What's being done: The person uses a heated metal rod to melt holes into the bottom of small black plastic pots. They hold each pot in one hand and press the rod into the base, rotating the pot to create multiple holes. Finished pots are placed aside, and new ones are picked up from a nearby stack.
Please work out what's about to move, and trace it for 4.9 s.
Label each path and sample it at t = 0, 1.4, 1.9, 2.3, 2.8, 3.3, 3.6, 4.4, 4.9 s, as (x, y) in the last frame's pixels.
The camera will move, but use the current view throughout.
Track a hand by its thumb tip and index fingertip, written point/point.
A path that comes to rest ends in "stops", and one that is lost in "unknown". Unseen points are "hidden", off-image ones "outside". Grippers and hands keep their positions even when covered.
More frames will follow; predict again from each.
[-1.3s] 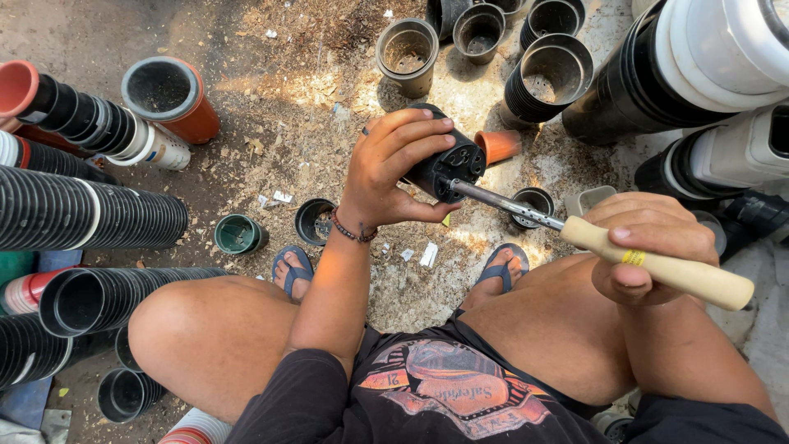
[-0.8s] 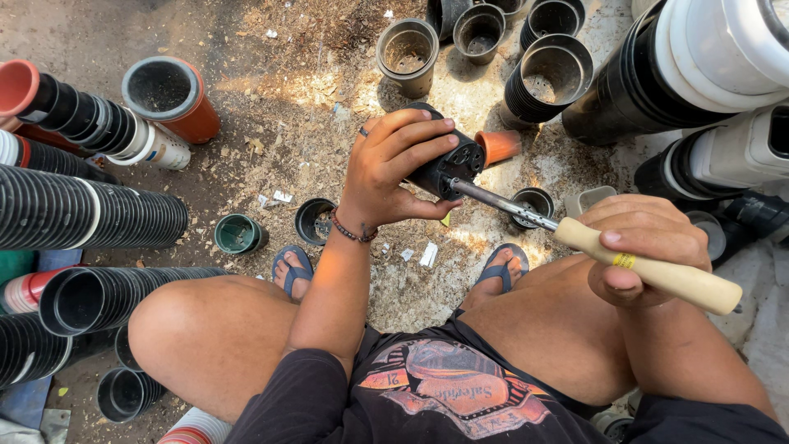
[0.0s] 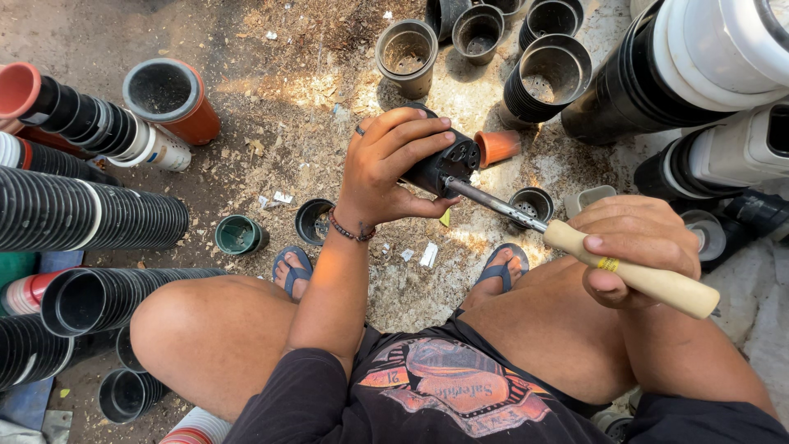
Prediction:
small black plastic pot: (434, 153) (433, 160) (436, 160) (434, 160) (434, 159) (431, 158) (431, 157) (419, 154) (413, 162)
soldering iron with wooden handle: (579, 243) (587, 248) (578, 249) (608, 249) (594, 245) (605, 249) (593, 249) (623, 217) (617, 214)
left hand: (453, 196)/(449, 140) (448, 198)/(443, 141) (448, 198)/(450, 140) (448, 196)/(440, 135) (449, 197)/(441, 137) (450, 198)/(433, 135) (449, 199)/(432, 135) (439, 199)/(415, 137) (430, 200)/(414, 136)
right hand: (597, 282)/(598, 236) (613, 290)/(604, 240) (592, 292)/(593, 244) (639, 292)/(630, 235) (620, 285)/(612, 236) (638, 286)/(623, 234) (615, 294)/(609, 237) (658, 253)/(659, 198) (658, 251)/(658, 199)

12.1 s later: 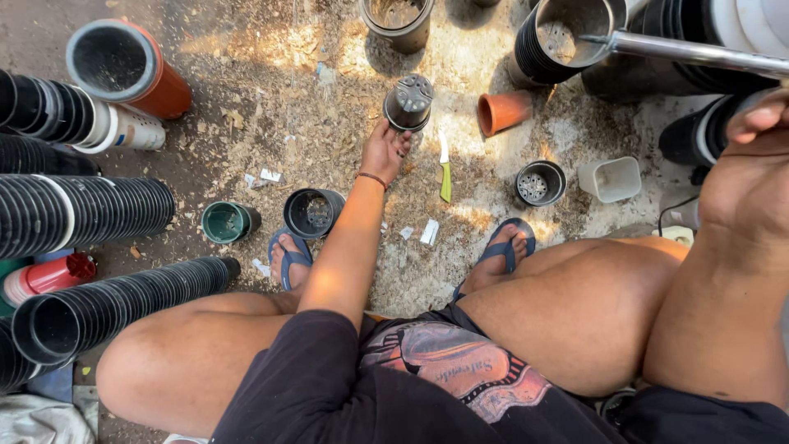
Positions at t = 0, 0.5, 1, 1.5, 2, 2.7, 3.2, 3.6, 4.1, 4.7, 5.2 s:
small black plastic pot: (408, 102) (405, 125) (406, 143) (413, 151) (410, 154) (417, 157) stops
soldering iron with wooden handle: hidden hidden (594, 224) (574, 253) (572, 259) (561, 257) (571, 257) (565, 269) (560, 277) (549, 288) (551, 295)
left hand: (385, 117)/(399, 113) (365, 133)/(387, 127) (361, 157)/(384, 166) (370, 168)/(385, 175) (383, 181)/(382, 177) (388, 183)/(389, 180) (385, 182)/(384, 180) (388, 183)/(386, 180) (382, 176)/(386, 177) stops

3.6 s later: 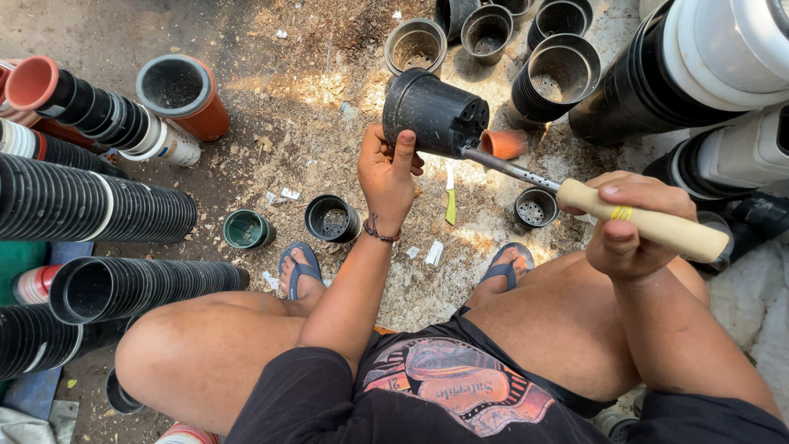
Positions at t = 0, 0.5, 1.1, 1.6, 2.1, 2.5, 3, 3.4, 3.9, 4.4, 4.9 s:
small black plastic pot: (435, 113) (435, 119) (437, 119) (437, 121) (444, 125) (445, 131) (438, 139) (435, 140) (433, 142) (436, 144) (428, 141)
soldering iron with wooden handle: (592, 199) (588, 202) (576, 212) (580, 216) (595, 211) (584, 209) (576, 205) (569, 214) (600, 204) (585, 208) (574, 209)
left hand: (406, 134)/(403, 141) (400, 131)/(402, 141) (401, 132)/(404, 142) (402, 130)/(405, 140) (407, 135)/(412, 144) (412, 137)/(415, 145) (399, 135)/(410, 136) (392, 137)/(406, 136) (388, 130)/(404, 128) (393, 133)/(407, 134) (385, 131)/(397, 137)
right hand: (616, 235)/(624, 187) (615, 230)/(611, 189) (591, 247)/(596, 205) (589, 252)/(599, 210) (616, 252)/(613, 202) (596, 245)/(603, 203) (581, 230)/(589, 193) (570, 241)/(584, 204) (623, 236)/(618, 193) (587, 238)/(601, 199) (568, 233)/(587, 200)

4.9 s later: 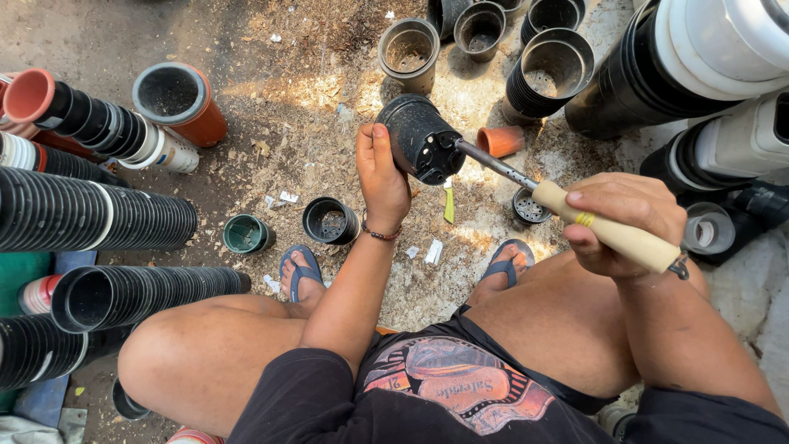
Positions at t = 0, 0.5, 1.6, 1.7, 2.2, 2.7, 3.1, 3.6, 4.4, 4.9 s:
soldering iron with wooden handle: (565, 202) (573, 207) (571, 211) (573, 209) (585, 214) (578, 213) (565, 220) (566, 217) (578, 214) (566, 221)
right hand: (559, 227)/(578, 193) (571, 235)/(583, 200) (571, 244)/(583, 209) (574, 240)/(592, 203) (593, 244)/(603, 203) (578, 239)/(594, 203) (560, 250)/(570, 216) (558, 248)/(571, 210) (580, 238)/(592, 199) (560, 253)/(573, 215)

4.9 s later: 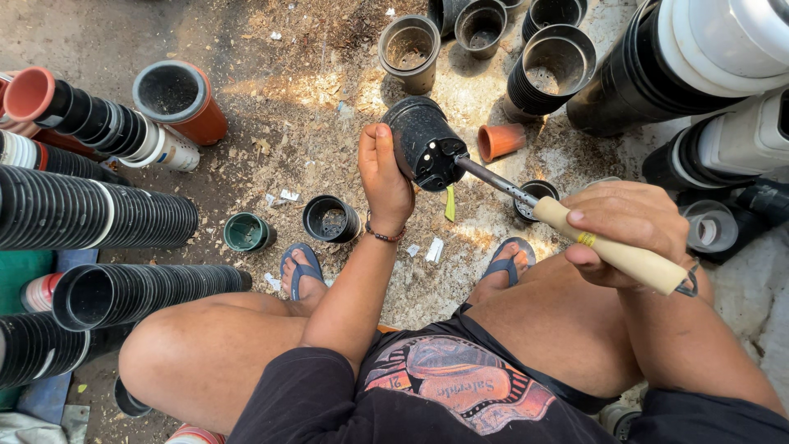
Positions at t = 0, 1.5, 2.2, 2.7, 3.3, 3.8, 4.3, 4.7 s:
small black plastic pot: (424, 143) (434, 147) (426, 143) (418, 138) (415, 137) (415, 137) (413, 127) (417, 126)
soldering iron with wooden handle: (567, 220) (569, 219) (583, 219) (565, 228) (540, 238) (556, 233) (589, 203) (578, 202)
right hand: (561, 251)/(573, 213) (575, 254)/(582, 212) (596, 256)/(604, 211) (568, 255)/(575, 220) (527, 272)/(540, 235) (550, 265)/(560, 228) (618, 241)/(609, 193) (605, 236)/(594, 193)

